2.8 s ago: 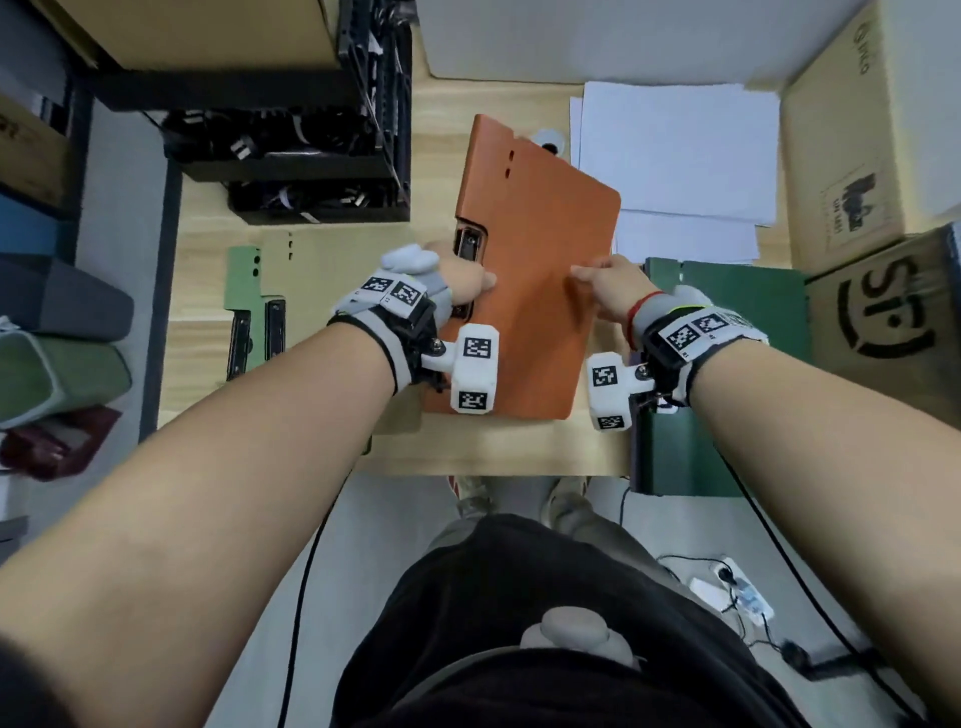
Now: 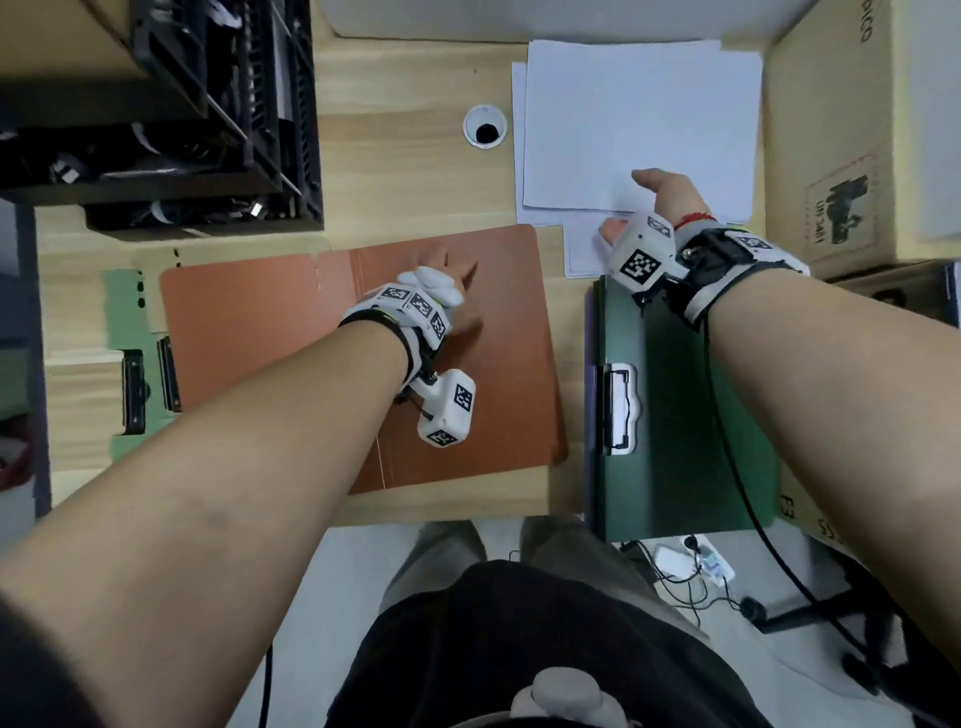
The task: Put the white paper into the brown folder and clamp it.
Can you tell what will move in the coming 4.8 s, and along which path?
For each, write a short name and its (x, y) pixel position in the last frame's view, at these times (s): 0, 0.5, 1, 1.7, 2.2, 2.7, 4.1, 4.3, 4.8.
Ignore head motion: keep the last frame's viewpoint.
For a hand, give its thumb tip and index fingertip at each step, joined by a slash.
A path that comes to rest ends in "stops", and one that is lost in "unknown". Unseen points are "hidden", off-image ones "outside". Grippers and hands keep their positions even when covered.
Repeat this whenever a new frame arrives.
brown folder: (368, 353) (368, 356) (369, 359) (367, 397) (367, 397) (367, 397) (351, 378) stops
stack of white paper: (641, 129) (646, 126) (652, 123) (472, 149) (462, 213) (471, 208) (486, 339) (482, 338) (497, 320)

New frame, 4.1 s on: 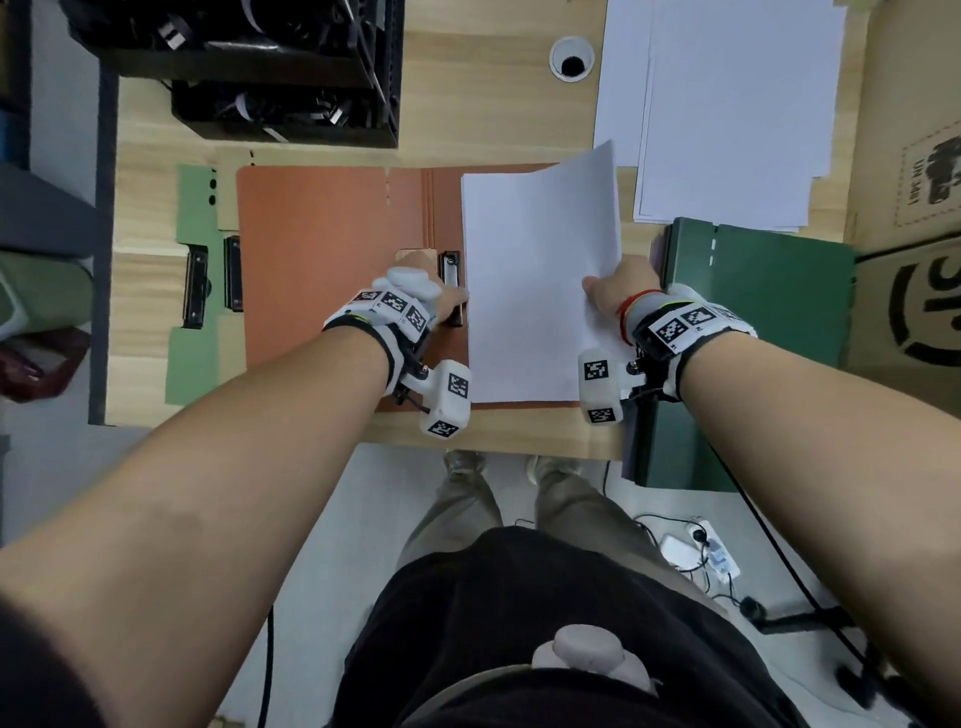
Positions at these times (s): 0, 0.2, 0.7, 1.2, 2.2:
stack of white paper: (541, 282) (537, 281) (554, 263) (527, 276) (526, 278)
left hand: (465, 287)/(440, 287) (462, 285)/(438, 276) (449, 288)/(437, 286) (446, 294)/(444, 281) (467, 287)/(446, 284)
right hand: (593, 278)/(608, 277) (589, 280)/(602, 279) (585, 267)/(611, 276) (567, 275)/(586, 283) (553, 273)/(583, 281)

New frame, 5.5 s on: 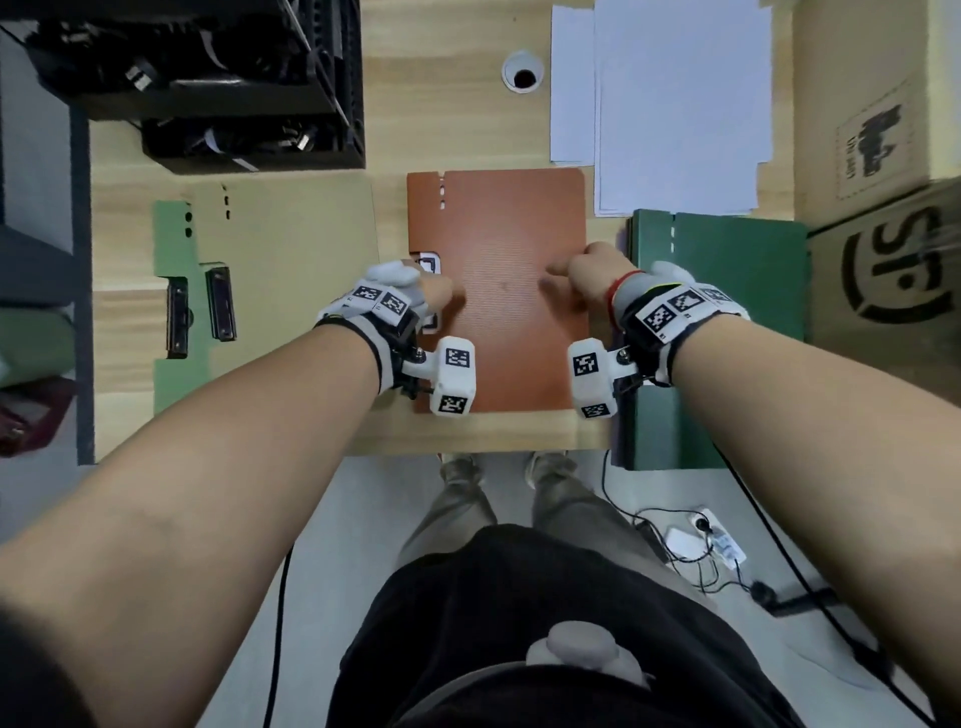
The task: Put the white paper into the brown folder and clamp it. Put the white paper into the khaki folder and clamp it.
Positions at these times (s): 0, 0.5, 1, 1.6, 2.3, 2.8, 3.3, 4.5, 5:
brown folder: (499, 288) (533, 246) (703, 331) (750, 352) (700, 306) stops
khaki folder: (288, 285) (288, 285) (288, 285) (288, 285) (288, 285) (314, 292) (337, 298) (439, 291) (397, 295)
right hand: (554, 269)/(558, 270) (581, 198)/(618, 197) (740, 279)/(766, 278) (753, 287)/(787, 267) (490, 231)/(489, 237) (363, 288)/(378, 293) (364, 296)/(401, 304) (401, 162)/(381, 234) (444, 318)/(468, 311)

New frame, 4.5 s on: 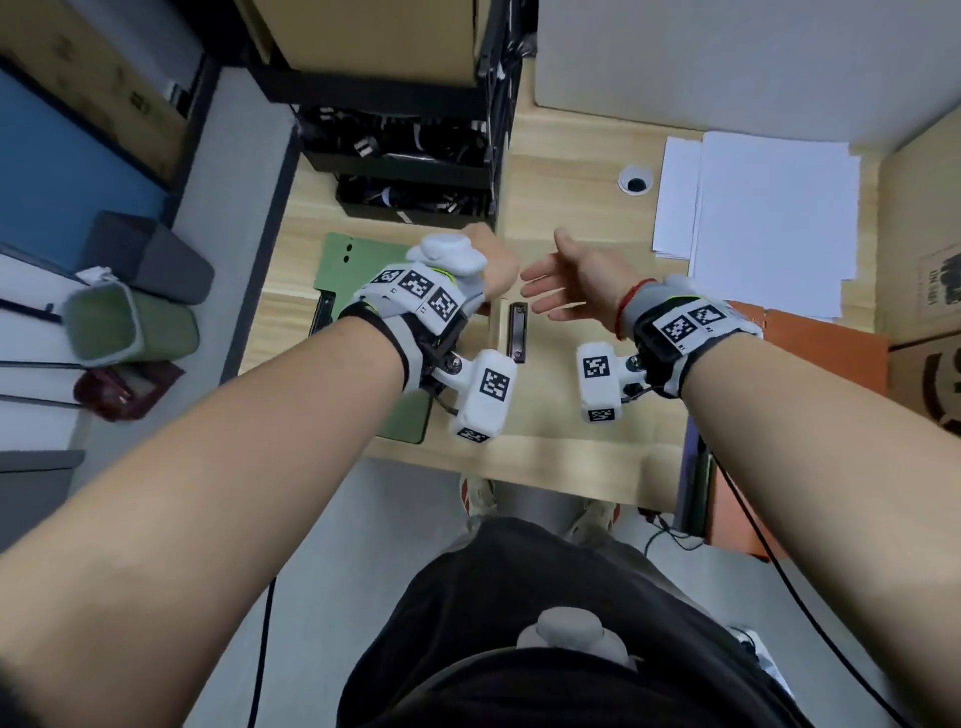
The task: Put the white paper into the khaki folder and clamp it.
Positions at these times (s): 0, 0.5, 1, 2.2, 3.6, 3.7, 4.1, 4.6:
khaki folder: (548, 338) (498, 336) (498, 339) (505, 326) (547, 357) stops
stack of white paper: (770, 225) (770, 225) (770, 225) (789, 208) (632, 175) (638, 179) (645, 224) (630, 248)
right hand: (556, 232)/(526, 281) (545, 361)/(564, 362) (607, 304)/(602, 312) (749, 266)/(759, 259) (683, 220)/(710, 184) (694, 228)/(709, 199) (696, 254)/(707, 227) (688, 254)/(696, 238)

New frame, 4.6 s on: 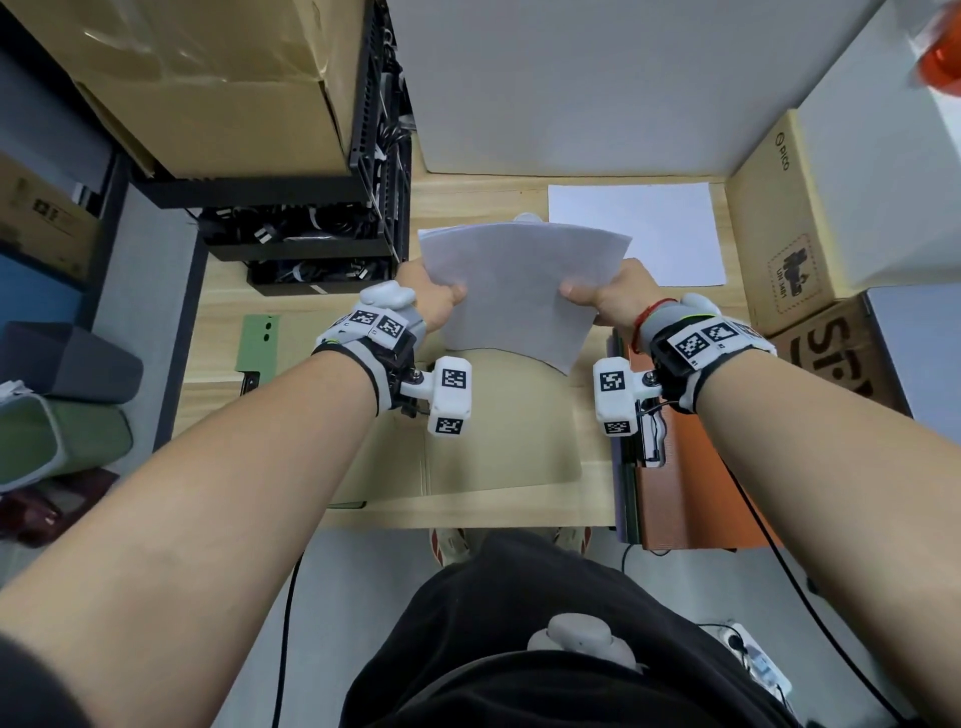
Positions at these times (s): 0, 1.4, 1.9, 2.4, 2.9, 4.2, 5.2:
khaki folder: (438, 408) (438, 408) (438, 408) (438, 408) (414, 369) stops
stack of white paper: (518, 290) (509, 330) (498, 359) (496, 370) (515, 381) (493, 379) (495, 378)
left hand: (463, 287)/(451, 270) (441, 326)/(445, 321) (440, 354)/(445, 354) (440, 366)/(437, 367) (438, 390)/(434, 384) (436, 394)/(432, 389) (445, 386)/(428, 385)
right hand: (559, 290)/(566, 274) (545, 335)/(546, 334) (537, 350)/(556, 367) (527, 363)/(553, 383) (549, 380)/(566, 377) (526, 377)/(541, 381) (527, 373)/(550, 377)

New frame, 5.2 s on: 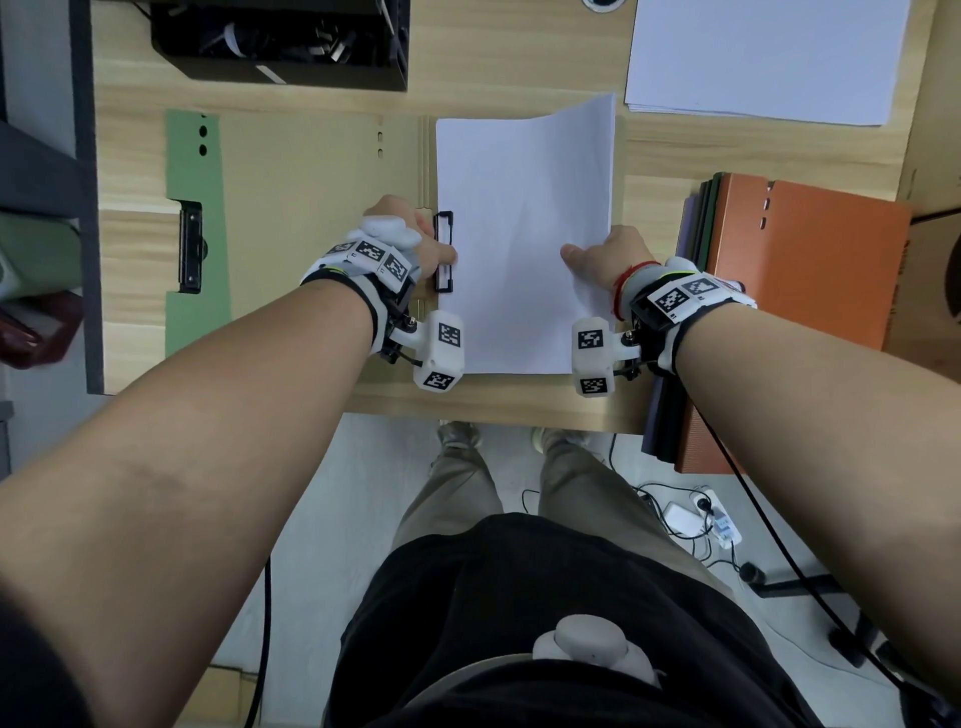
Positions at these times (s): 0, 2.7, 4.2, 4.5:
khaki folder: (416, 248) (381, 247) (525, 252) (529, 234)
left hand: (455, 248)/(433, 244) (299, 249)/(244, 269) (494, 241)/(460, 245) (510, 168)/(444, 215)
right hand: (569, 239)/(596, 245) (424, 259)/(436, 262) (583, 221)/(604, 236) (583, 216)/(600, 235)

